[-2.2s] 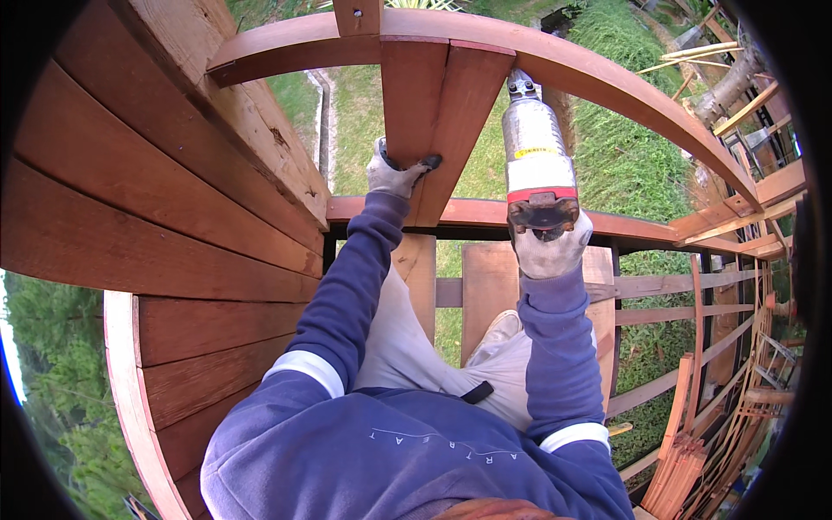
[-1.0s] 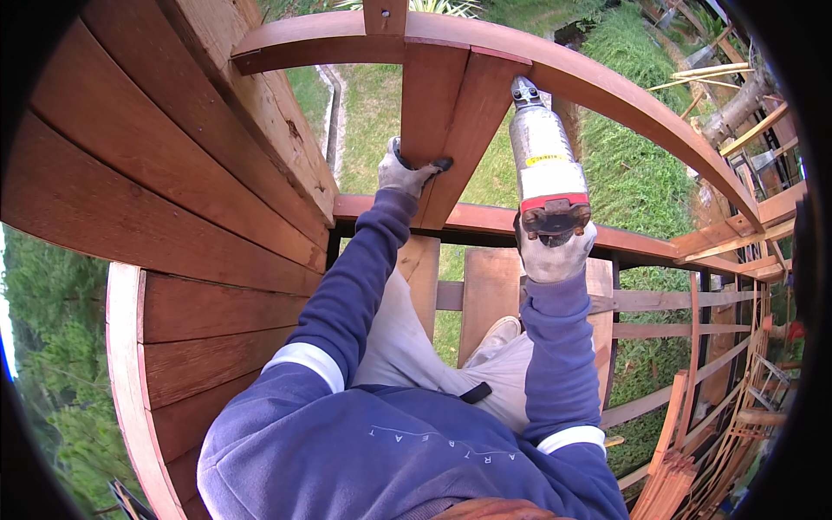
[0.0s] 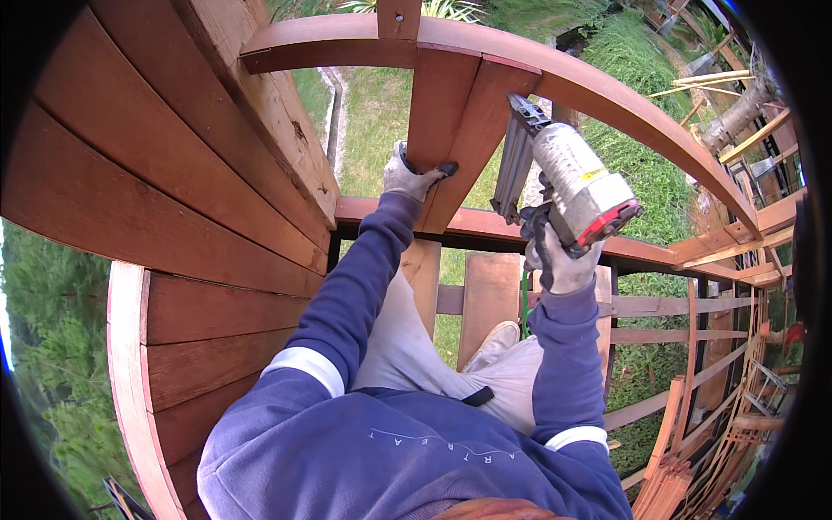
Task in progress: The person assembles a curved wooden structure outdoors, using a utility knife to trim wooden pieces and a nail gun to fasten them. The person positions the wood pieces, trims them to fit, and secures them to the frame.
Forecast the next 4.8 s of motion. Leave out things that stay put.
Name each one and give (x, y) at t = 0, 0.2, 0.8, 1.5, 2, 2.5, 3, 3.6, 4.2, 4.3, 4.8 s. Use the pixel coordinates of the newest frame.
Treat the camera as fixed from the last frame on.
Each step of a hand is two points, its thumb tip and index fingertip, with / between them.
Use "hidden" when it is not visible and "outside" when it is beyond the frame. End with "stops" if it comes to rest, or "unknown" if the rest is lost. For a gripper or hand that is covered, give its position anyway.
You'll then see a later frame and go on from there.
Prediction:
pneumatic nail gun: (572, 179) (528, 176) (495, 166) (603, 214) (460, 268) (443, 271) (428, 254) (431, 260) (432, 261) (432, 260) (442, 261)
left hand: (440, 172)/(419, 149) (440, 170)/(420, 148) (448, 168)/(421, 150) (427, 194)/(411, 174) (432, 197)/(409, 173) stops
right hand: (539, 224)/(554, 204) (513, 223)/(536, 198) (485, 217)/(524, 164) (592, 250)/(589, 238) (472, 298)/(480, 274) (452, 294)/(449, 271) (437, 279)/(430, 264) (445, 279)/(435, 262) (447, 277)/(441, 263) (448, 277)/(442, 263) (456, 278)/(451, 263)

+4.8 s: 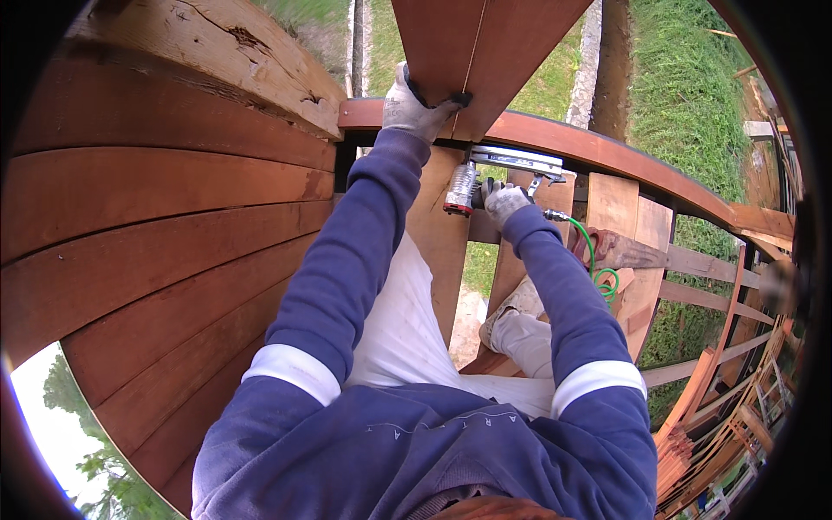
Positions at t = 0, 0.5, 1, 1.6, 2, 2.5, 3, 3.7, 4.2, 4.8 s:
pneumatic nail gun: (478, 182) (603, 236) (592, 390) (540, 434) (528, 426) (516, 432) stops
small wooden block: hidden hidden (545, 359) (545, 359) (545, 359) (545, 359) (547, 357) (542, 392) (530, 395) (514, 401)
left hand: (469, 101)/(424, 65) (432, 85)/(411, 46) (424, 25)/(409, 10) (413, 17)/(401, 1) (382, 7)/outside (404, 13)/(393, 0) (408, 14)/outside (382, 20)/(370, 9) (384, 20)/(371, 8) (382, 25)/(364, 12)
right hand: (496, 200)/(490, 181) (602, 264)/(612, 244) (571, 397)/(593, 392) (529, 426)/(538, 441) (518, 421)/(518, 433) (514, 357)/(541, 365) (522, 341)/(545, 348) (524, 388)/(529, 394) (498, 382)/(517, 397) (493, 391)/(502, 410)

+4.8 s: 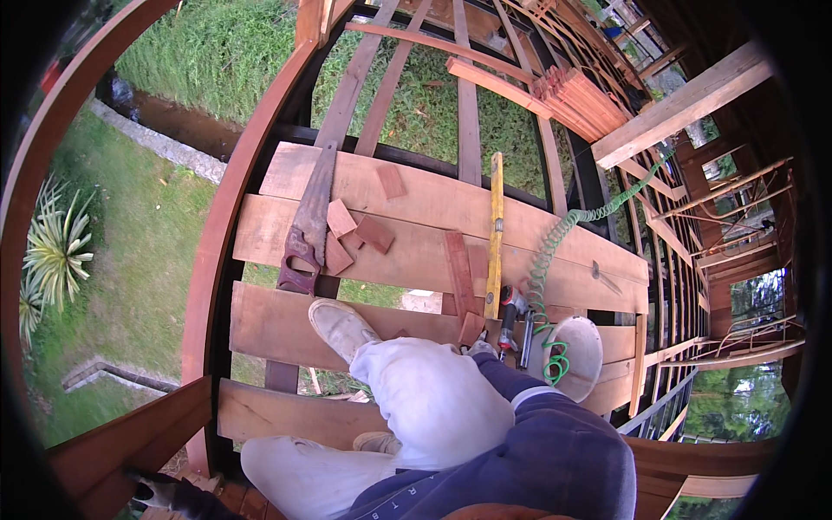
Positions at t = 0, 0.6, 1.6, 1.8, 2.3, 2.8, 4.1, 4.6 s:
left hand: (128, 468)/(122, 469) (124, 454)/(117, 450) (226, 409)/(225, 421) (323, 296)/(308, 300) (146, 331)/(151, 360) (183, 11)/(174, 15) outside outside
right hand: (463, 345)/(488, 330) (509, 312)/(508, 298) (502, 249)/(503, 246) (539, 292)/(535, 290) (606, 296)/(601, 298) (592, 286)/(585, 297) (607, 165)/(603, 176) (601, 201)/(596, 215)

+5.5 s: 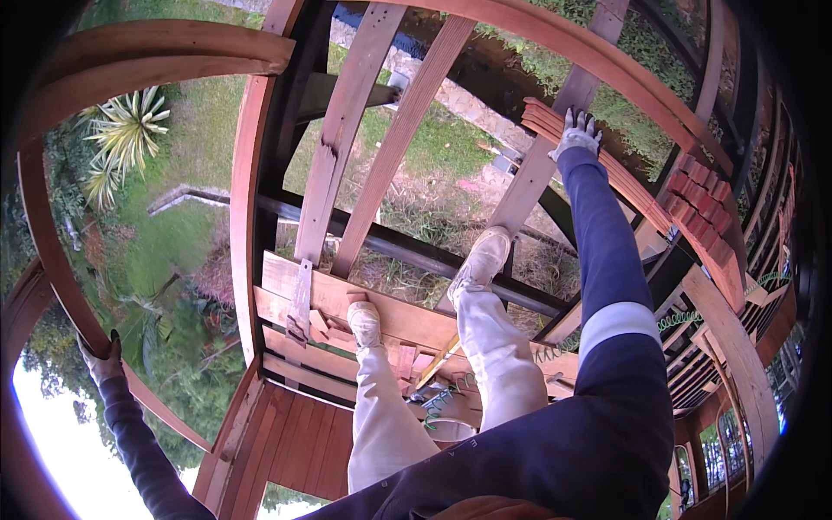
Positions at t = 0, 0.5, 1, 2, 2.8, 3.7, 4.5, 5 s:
tied bundle of wooden slats: (601, 162) (574, 219) (307, 425) (228, 379) (224, 394) (306, 402) (303, 412) (303, 412)
left hand: (111, 338)/(78, 331) (118, 335)/(81, 332) (110, 354)/(81, 347) (384, 463)/(386, 456) (202, 451)/(197, 447) (210, 446)/(207, 441) (196, 447)/(188, 442) (195, 441)/(187, 437)
right hand: (553, 156)/(570, 111) (558, 234)/(553, 200) (330, 472)/(292, 430) (235, 393)/(217, 373) (237, 401)/(217, 388) (353, 433)/(366, 421) (335, 355)/(341, 348) (299, 332)/(291, 320)

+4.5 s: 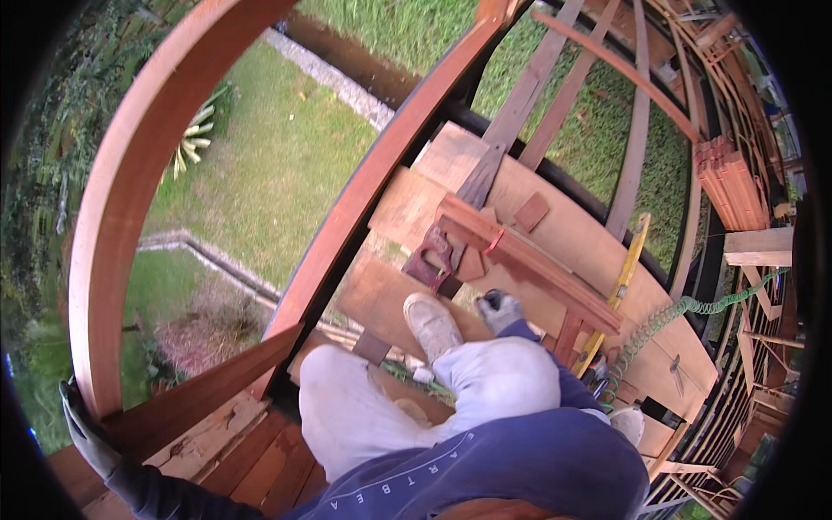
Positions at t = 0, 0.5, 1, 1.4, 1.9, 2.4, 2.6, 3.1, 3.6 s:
hand saw with red-brown handle: (455, 221) (465, 198) (432, 253) (465, 276) (513, 284) (551, 321) (510, 282) (496, 235) (523, 256)
left hand: (71, 406)/(62, 386) (77, 388)/(66, 364) (69, 388)/(61, 364) (66, 397)/(59, 372) (67, 395)/(60, 374) (62, 391)/(58, 371) stops
right hand: (483, 300)/(488, 294) (414, 274)/(408, 249) (381, 320)/(377, 275) (541, 376)/(546, 277) (546, 354)/(548, 338) (560, 355)/(561, 340) (563, 365)/(555, 352) (532, 281)/(550, 269) (558, 304)/(575, 292)

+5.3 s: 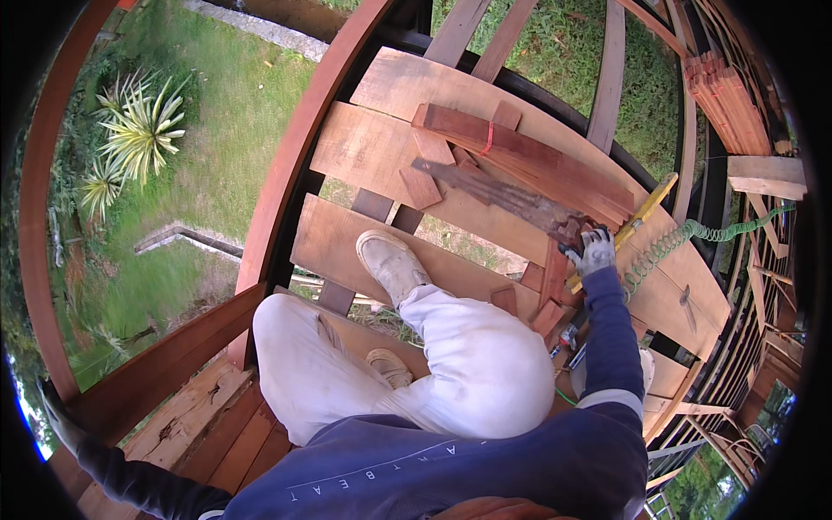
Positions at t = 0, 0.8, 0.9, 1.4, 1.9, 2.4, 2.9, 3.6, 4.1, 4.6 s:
hand saw with red-brown handle: (514, 201) (578, 232) (537, 206) (592, 246) (548, 242) (502, 185) (478, 194) (501, 179) (451, 187) (445, 181)
right hand: (575, 257)/(593, 238) (615, 295)/(631, 278) (589, 268)/(606, 249) (624, 303)/(640, 292) (560, 320)/(558, 316) (508, 232)/(520, 215) (488, 230)/(508, 215) (493, 207)/(488, 213) (462, 215)/(459, 222) (458, 209)/(453, 214)

